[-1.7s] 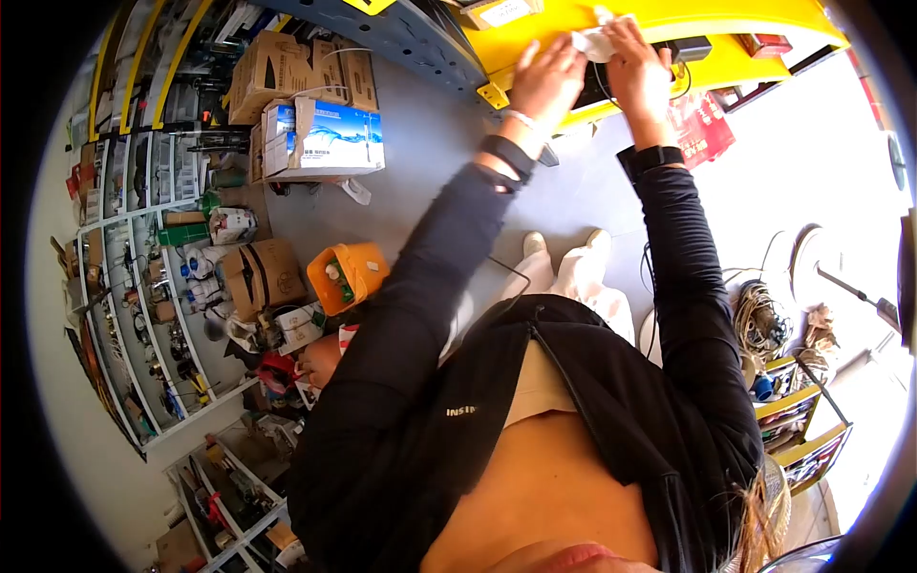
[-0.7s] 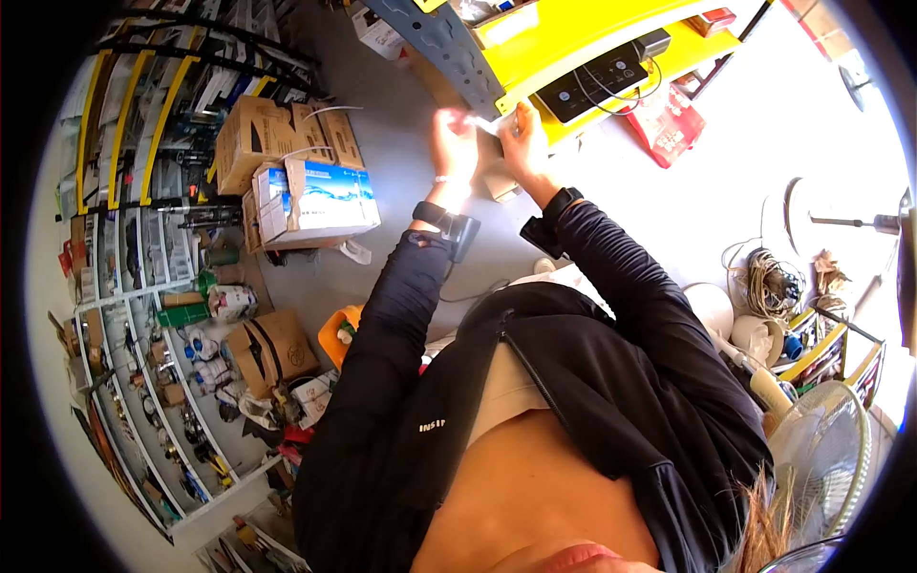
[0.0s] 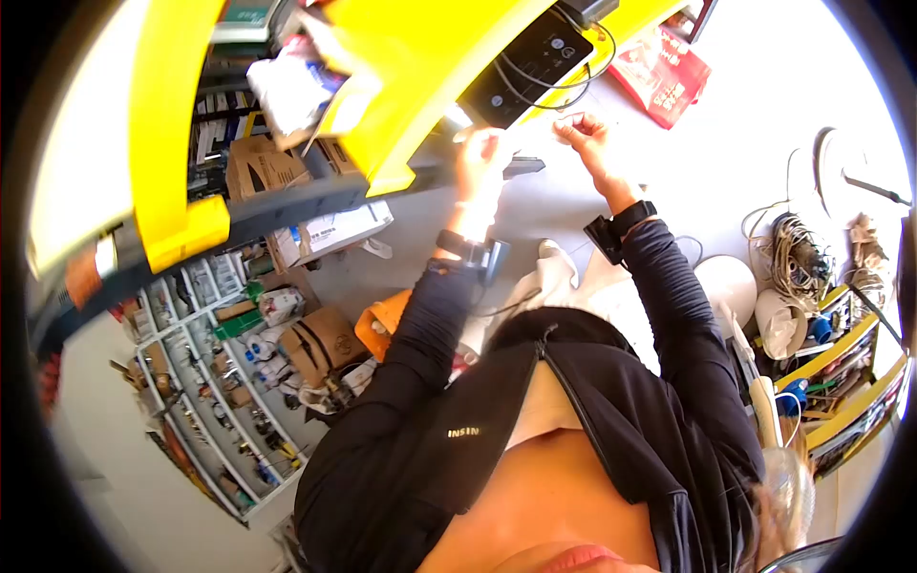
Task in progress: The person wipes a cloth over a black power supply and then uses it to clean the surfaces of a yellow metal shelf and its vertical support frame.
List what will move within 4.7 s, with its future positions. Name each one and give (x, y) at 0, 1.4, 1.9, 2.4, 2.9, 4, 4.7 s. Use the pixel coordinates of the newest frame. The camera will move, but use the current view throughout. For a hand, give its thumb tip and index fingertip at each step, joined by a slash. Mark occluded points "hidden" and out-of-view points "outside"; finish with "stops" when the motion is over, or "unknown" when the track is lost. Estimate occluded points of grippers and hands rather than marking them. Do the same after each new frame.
white wiping cloth: (527, 133) hidden (556, 41) (555, 66) hidden (586, 10) outside
black power supply box: (587, 9) (587, 9) (587, 9) (587, 9) (587, 9) (595, 9) outside
left hand: (507, 140)/(502, 134) (555, 72)/(527, 43) (578, 86)/(548, 55) (548, 83)/(551, 75) (496, 113)/(478, 90) (587, 11)/(555, 4) (623, 12)/outside
right hand: (555, 123)/(557, 126) (533, 49)/(527, 40) (559, 68)/(549, 55) (567, 74)/(558, 71) (492, 104)/(483, 89) outside (648, 9)/outside

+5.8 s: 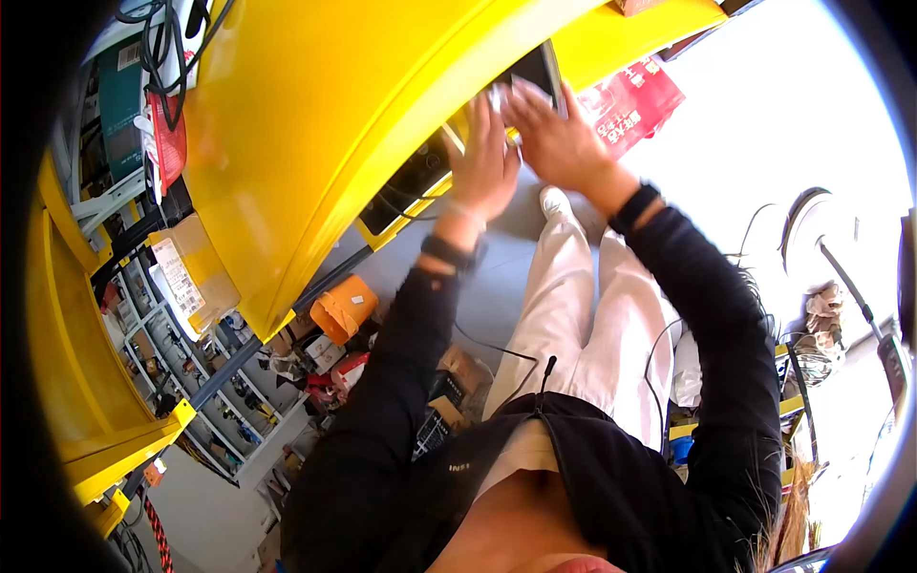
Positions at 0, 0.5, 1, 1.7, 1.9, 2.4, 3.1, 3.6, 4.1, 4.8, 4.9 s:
white wiping cloth: (497, 97) (507, 98) (568, 115) (537, 8) (565, 81) (570, 108) (554, 88) (530, 78) (505, 86) (490, 117) (488, 122)
black power supply box: (530, 74) (525, 70) (525, 73) (522, 66) (531, 60) (527, 57) (510, 68) (507, 71) (501, 73) (495, 102) (494, 101)
left hand: (508, 133)/(492, 89) (515, 137)/(503, 95) (560, 159)/(562, 123) (537, 94)/(480, 55) (538, 95)/(482, 53) (537, 94)/(480, 53) (463, 86)/(462, 70) (483, 103)/(453, 74) (509, 131)/(458, 105) (523, 134)/(454, 114) (520, 135)/(453, 115)
right hand: (519, 125)/(504, 90) (535, 134)/(517, 99) (574, 125)/(566, 107) (538, 29)/(533, 8) (558, 96)/(549, 67) (564, 111)/(567, 89) (544, 107)/(547, 100) (538, 117)/(531, 78) (501, 139)/(477, 111) (460, 54)/(444, 39) (463, 42)/(451, 28)

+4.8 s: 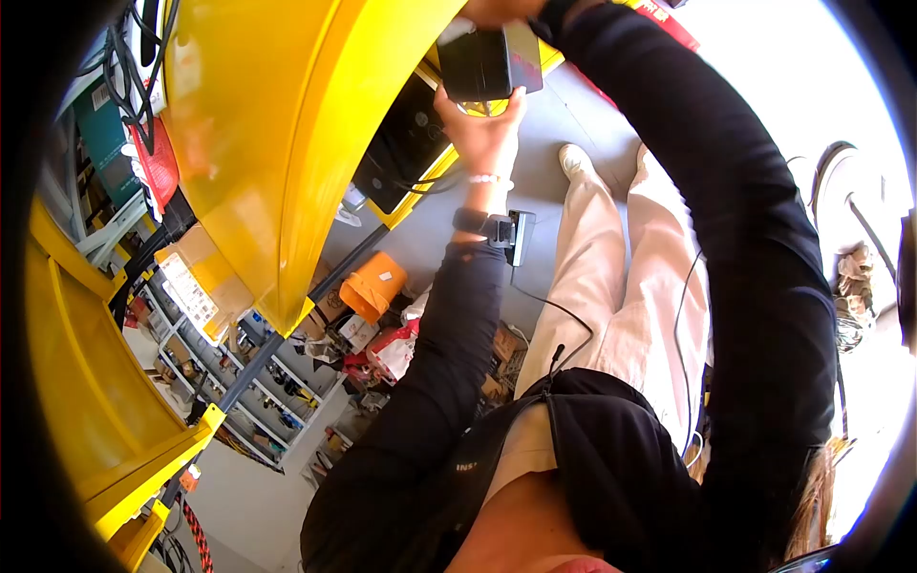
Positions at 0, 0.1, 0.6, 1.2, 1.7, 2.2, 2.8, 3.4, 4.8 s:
white wiping cloth: (484, 77) (483, 82) (475, 107) (484, 103) (557, 148) (659, 144) (616, 10) outside (606, 28)
black power supply box: (487, 60) (486, 59) (479, 33) (487, 33) (493, 35) (508, 32) (513, 36) (503, 67) (522, 62)
left hand: (523, 91)/(446, 79) (521, 93)/(445, 80) (523, 91)/(446, 86) (516, 101)/(456, 83) (560, 162)/(561, 135) outside (524, 88)/(433, 23) (559, 111)/(477, 47) (437, 36)/(483, 39)
right hand: (441, 15)/(421, 2) (441, 2)/outside (494, 97)/(475, 87) (527, 113)/(503, 97) (568, 127)/(537, 115) (670, 121)/(649, 99) (626, 40)/(626, 9) (509, 42)/(511, 7) (606, 43)/(601, 20)

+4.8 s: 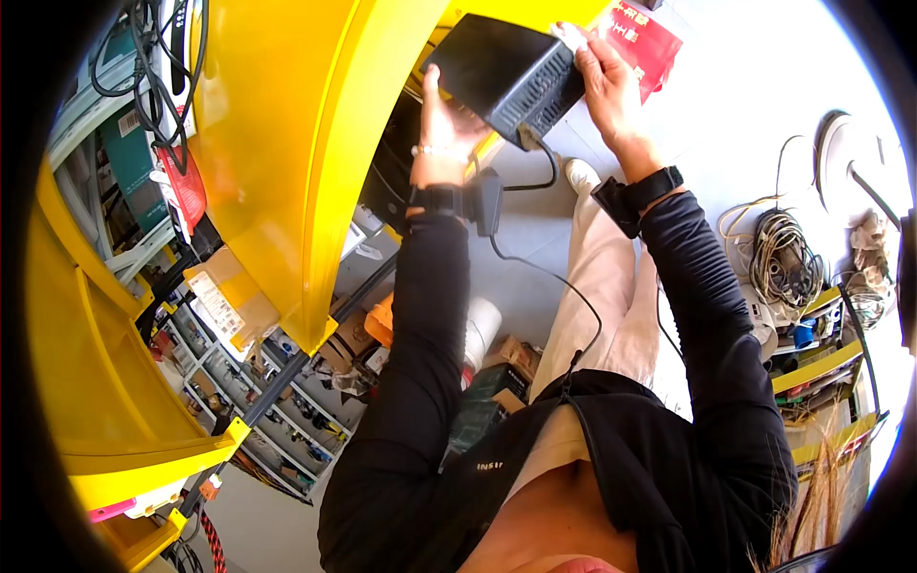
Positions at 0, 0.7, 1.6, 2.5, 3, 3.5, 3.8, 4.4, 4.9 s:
white wiping cloth: (570, 36) (448, 48) (589, 20) (603, 104) (620, 107) outside (493, 46) (302, 307) (291, 311)
black power supply box: (504, 79) (489, 41) (498, 68) (475, 42) (452, 54) (472, 62) stops
left hand: (429, 64)/(471, 64) (429, 51)/(482, 43) (443, 71)/(463, 64) (427, 32)/(413, 39) (404, 62)/(403, 59) (548, 123)/(541, 97) (560, 164)/(535, 123) (302, 318)/(286, 312) (331, 320)/(291, 317)
right hand: (572, 49)/(566, 30) (507, 91)/(466, 88) (601, 60)/(573, 40) (621, 107)/(599, 95) (636, 109)/(616, 97) (571, 32)/(550, 2) (546, 132)/(529, 113) (312, 268)/(299, 276) (325, 329)/(286, 304)

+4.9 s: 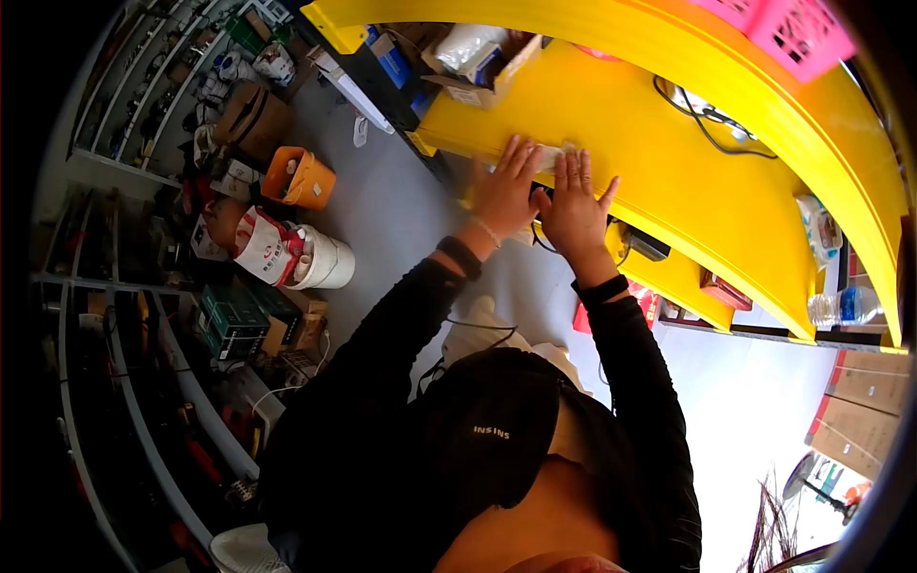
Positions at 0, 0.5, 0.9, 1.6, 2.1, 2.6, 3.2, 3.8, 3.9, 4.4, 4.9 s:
white wiping cloth: (552, 156) (449, 142) (377, 79) (370, 91) outside outside (412, 108) (417, 118) (419, 123) (481, 139) (437, 126)
left hand: (538, 191)/(540, 152) (444, 153)/(451, 132) (374, 98)/(381, 84) (341, 101)/(336, 91) (339, 27)/outside (294, 2)/outside (391, 131)/(404, 116) (398, 139)/(417, 125) (402, 146)/(420, 127) (457, 171)/(477, 142) (419, 159)/(430, 132)
right hand: (543, 191)/(564, 156) (450, 147)/(454, 121) (386, 97)/(385, 62) (399, 82)/(392, 72) (324, 25)/outside (329, 17)/outside (401, 139)/(403, 112) (427, 160)/(416, 129) (438, 162)/(426, 135) (495, 180)/(494, 147) (433, 158)/(439, 128)

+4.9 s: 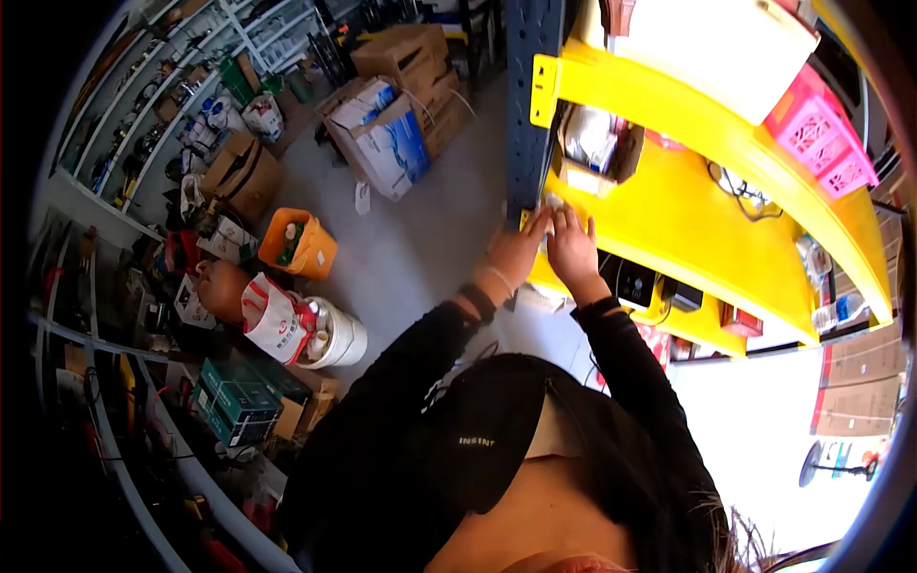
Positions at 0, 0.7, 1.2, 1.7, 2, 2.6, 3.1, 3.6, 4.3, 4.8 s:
white wiping cloth: (552, 206) (555, 218) (552, 210) (548, 204) (551, 206) (654, 247) (628, 238) (580, 239) (635, 87) (529, 77)
left hand: (532, 238)/(543, 212) (529, 241)/(547, 212) (536, 236)/(547, 206) (550, 235)/(551, 213) (549, 230)/(551, 205) (643, 269)/(657, 241) (611, 260)/(622, 228) (573, 228)/(577, 218) (626, 113)/(641, 88) (527, 88)/(537, 73)
right hand: (549, 238)/(554, 209) (740, 509)/(750, 548) (577, 274)/(572, 263) (555, 220)/(556, 199) (564, 225)/(557, 209) (668, 276)/(661, 256) (633, 266)/(627, 243) (604, 234)/(592, 223) (649, 138)/(654, 88) (561, 124)/(546, 85)

